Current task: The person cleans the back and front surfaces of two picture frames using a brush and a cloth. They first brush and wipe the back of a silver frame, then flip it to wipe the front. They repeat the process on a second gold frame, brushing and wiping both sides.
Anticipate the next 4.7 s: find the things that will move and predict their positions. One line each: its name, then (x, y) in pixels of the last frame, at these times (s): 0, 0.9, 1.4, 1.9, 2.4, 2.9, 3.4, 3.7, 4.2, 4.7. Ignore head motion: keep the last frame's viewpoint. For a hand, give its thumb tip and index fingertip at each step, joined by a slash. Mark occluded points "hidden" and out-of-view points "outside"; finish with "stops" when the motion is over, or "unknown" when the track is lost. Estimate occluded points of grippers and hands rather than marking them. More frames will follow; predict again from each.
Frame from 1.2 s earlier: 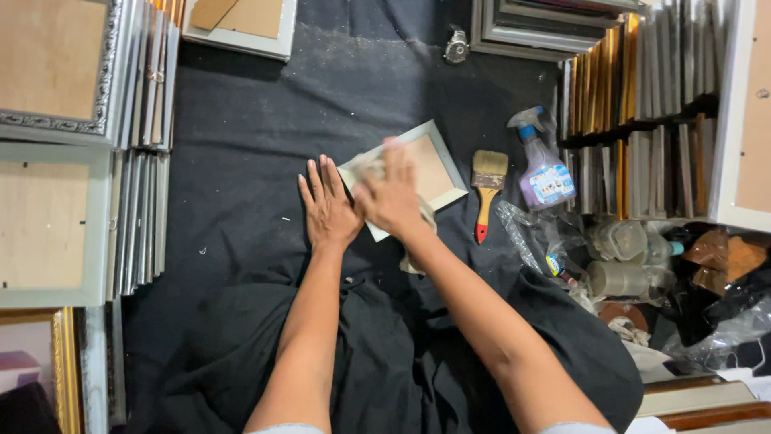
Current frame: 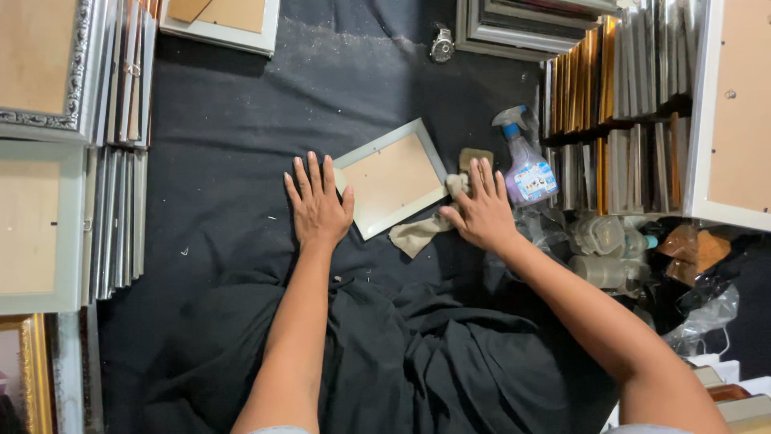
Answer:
small silver picture frame: (389, 178) (389, 178) (389, 178) (389, 178) (389, 178) (398, 187) (401, 203) (381, 178) (381, 169) (381, 172)
beige wiping cloth: (434, 219) (423, 224) (407, 222) (404, 222) (425, 217) (439, 212) (425, 222) (420, 224) (412, 222) (413, 226)
left hand: (350, 188)/(326, 157) (348, 187)/(326, 156) (348, 188)/(325, 156) (347, 187)/(326, 155) (348, 188)/(325, 158) (355, 192)/(329, 177) (380, 199)/(361, 213) (356, 180)/(347, 198) (366, 198)/(356, 217) (365, 199)/(355, 216)
right hand: (440, 212)/(449, 184) (399, 231)/(411, 208) (356, 264)/(372, 243) (355, 264)/(367, 239) (368, 243)/(381, 221) (412, 243)/(435, 213) (413, 236)/(422, 206) (421, 234)/(422, 202) (407, 246)/(407, 218) (409, 253)/(407, 222)

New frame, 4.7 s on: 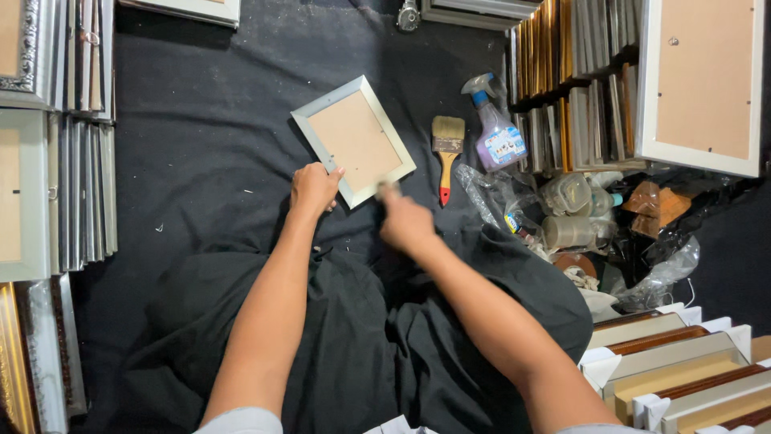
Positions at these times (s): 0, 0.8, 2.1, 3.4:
beige wiping cloth: (389, 194) (400, 166) (370, 150) (408, 176)
left hand: (341, 170)/(332, 188) (339, 178)/(312, 129) (341, 186)/(305, 131) (344, 184)/(306, 129)
right hand: (386, 220)/(383, 191) (378, 175)/(395, 160) (342, 128)/(358, 116) (395, 188)/(404, 176)

